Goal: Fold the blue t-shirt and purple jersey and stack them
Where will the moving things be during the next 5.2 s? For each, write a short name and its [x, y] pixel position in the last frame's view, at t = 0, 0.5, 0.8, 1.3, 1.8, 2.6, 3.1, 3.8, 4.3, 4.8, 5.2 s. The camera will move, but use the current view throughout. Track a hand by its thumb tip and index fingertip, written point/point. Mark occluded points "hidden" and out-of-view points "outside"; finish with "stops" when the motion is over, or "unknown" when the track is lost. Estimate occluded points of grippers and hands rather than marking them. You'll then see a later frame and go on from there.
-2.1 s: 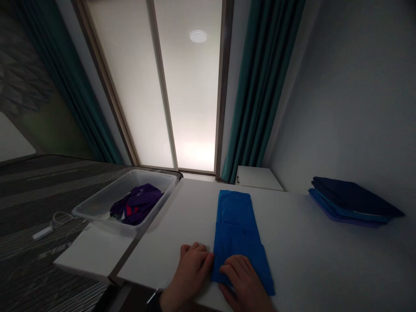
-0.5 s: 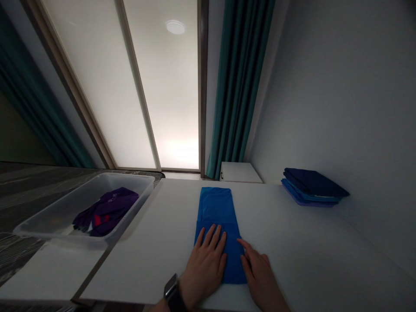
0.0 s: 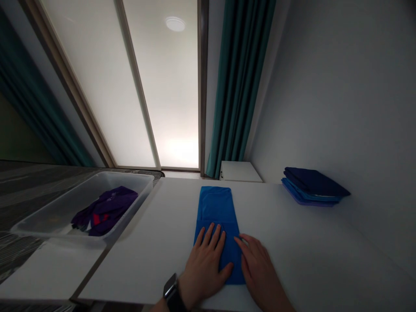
blue t-shirt with white print: [218, 230] [218, 229] [218, 230] [219, 230] [218, 230] [217, 232] [217, 243] [214, 223] stops
left hand: [231, 266]/[229, 233] [228, 262]/[225, 231] [227, 263]/[224, 230] [226, 263]/[225, 231] [206, 290]/[219, 255] [201, 267]/[212, 265] [198, 263]/[205, 244] [199, 231]/[200, 223] [195, 222]/[194, 212] [200, 202]/[197, 209] [198, 196]/[196, 204]
right hand: [246, 255]/[234, 238] [232, 254]/[228, 234] [238, 231]/[239, 237] [240, 232]/[242, 241] [227, 262]/[226, 266] [239, 276]/[227, 265] [238, 278]/[232, 263] [220, 202]/[223, 204] [223, 201]/[223, 202] [225, 202]/[225, 205] [228, 201]/[226, 203]

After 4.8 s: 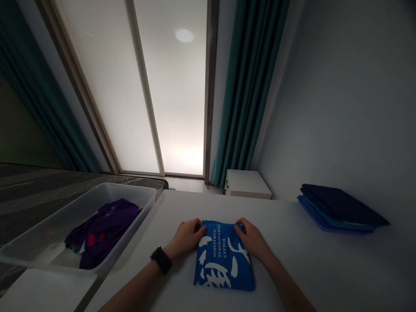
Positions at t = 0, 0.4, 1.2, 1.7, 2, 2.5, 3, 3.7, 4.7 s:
blue t-shirt with white print: [224, 254] [225, 252] [221, 246] [223, 246] [222, 244] [207, 251] [210, 252] [214, 252] [219, 252]
left hand: [207, 224]/[203, 232] [205, 218]/[203, 227] [202, 215]/[202, 220] [232, 254]/[228, 228] [227, 248]/[229, 226] [230, 262]/[230, 231] [235, 258]/[236, 233] [217, 241]/[220, 220] [223, 256]/[223, 229]
right hand: [236, 225]/[235, 228] [239, 224]/[237, 226] [239, 221]/[236, 225] [241, 222]/[236, 223] [239, 225]/[233, 223] [245, 250]/[237, 242] [239, 258]/[228, 237] [242, 249]/[236, 235] [234, 224]/[237, 234]

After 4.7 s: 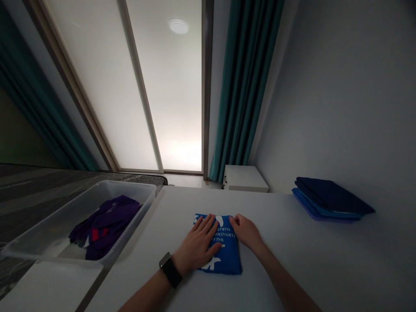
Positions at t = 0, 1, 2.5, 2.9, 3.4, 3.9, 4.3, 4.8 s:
left hand: [221, 245]/[221, 222] [207, 231]/[208, 215] [214, 242]/[211, 217] [215, 246]/[211, 217] [228, 268]/[231, 231] [221, 250]/[227, 227] [207, 235]/[209, 216] [212, 245]/[217, 223]
right hand: [231, 216]/[234, 226] [230, 219]/[227, 215] [238, 255]/[235, 234] [238, 255]/[235, 233] [243, 249]/[239, 236] [223, 236]/[221, 219] stops

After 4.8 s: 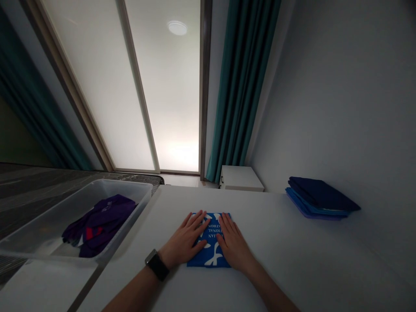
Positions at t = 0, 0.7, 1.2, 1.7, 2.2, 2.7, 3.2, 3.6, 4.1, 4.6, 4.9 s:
blue t-shirt with white print: [211, 238] [217, 242] [226, 243] [227, 245] stops
left hand: [207, 241]/[213, 220] [200, 221]/[202, 214] [209, 268]/[210, 255] [217, 238]/[221, 222] [205, 263]/[208, 259] [202, 279]/[209, 265] [201, 276]/[203, 274] [198, 294]/[212, 285] [197, 294]/[209, 288] [208, 279]/[208, 277] [205, 275]/[207, 278]
right hand: [217, 233]/[219, 217] [232, 243]/[237, 226] [230, 219]/[235, 207] [224, 243]/[224, 226] [233, 224]/[229, 214] [213, 279]/[210, 264] [213, 267]/[209, 266] [217, 262]/[212, 267] [212, 276]/[207, 276] [224, 274]/[213, 274] [255, 270]/[250, 265]

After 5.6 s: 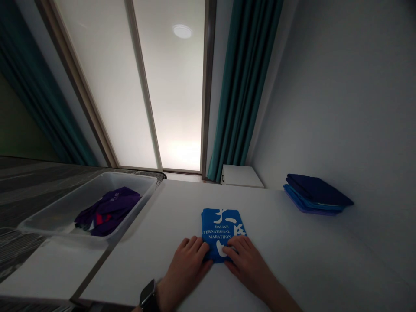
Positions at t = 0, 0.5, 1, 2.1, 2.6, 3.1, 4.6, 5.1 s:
left hand: [208, 260]/[207, 255] [210, 247]/[210, 251] [205, 259]/[212, 248] [207, 258]/[217, 248] [206, 251]/[212, 246] [197, 248]/[211, 242] [212, 241]/[214, 225] [212, 243]/[213, 221]
right hand: [226, 257]/[223, 253] [221, 257]/[219, 248] [225, 251]/[221, 249] [225, 256]/[223, 259] [214, 250]/[211, 232] [219, 243]/[215, 232] [221, 259]/[210, 243] [253, 263]/[242, 255]

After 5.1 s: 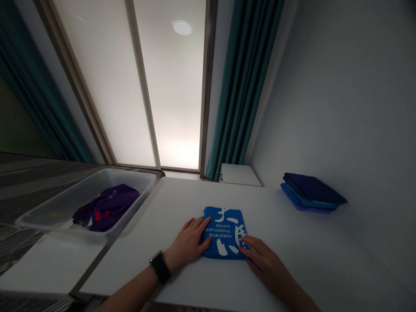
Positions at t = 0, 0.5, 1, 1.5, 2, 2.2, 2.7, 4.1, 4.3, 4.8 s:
left hand: [210, 239]/[212, 218] [209, 235]/[212, 217] [217, 238]/[217, 214] [217, 233]/[216, 214] [228, 242]/[224, 216] [223, 242]/[220, 215] [204, 217]/[207, 203] [205, 207]/[209, 210] stops
right hand: [250, 258]/[239, 250] [221, 224]/[216, 212] [216, 226]/[215, 212] [225, 225]/[231, 211] [234, 223]/[235, 211] [236, 223]/[237, 211] [236, 220]/[235, 207] [208, 253]/[200, 233] stops

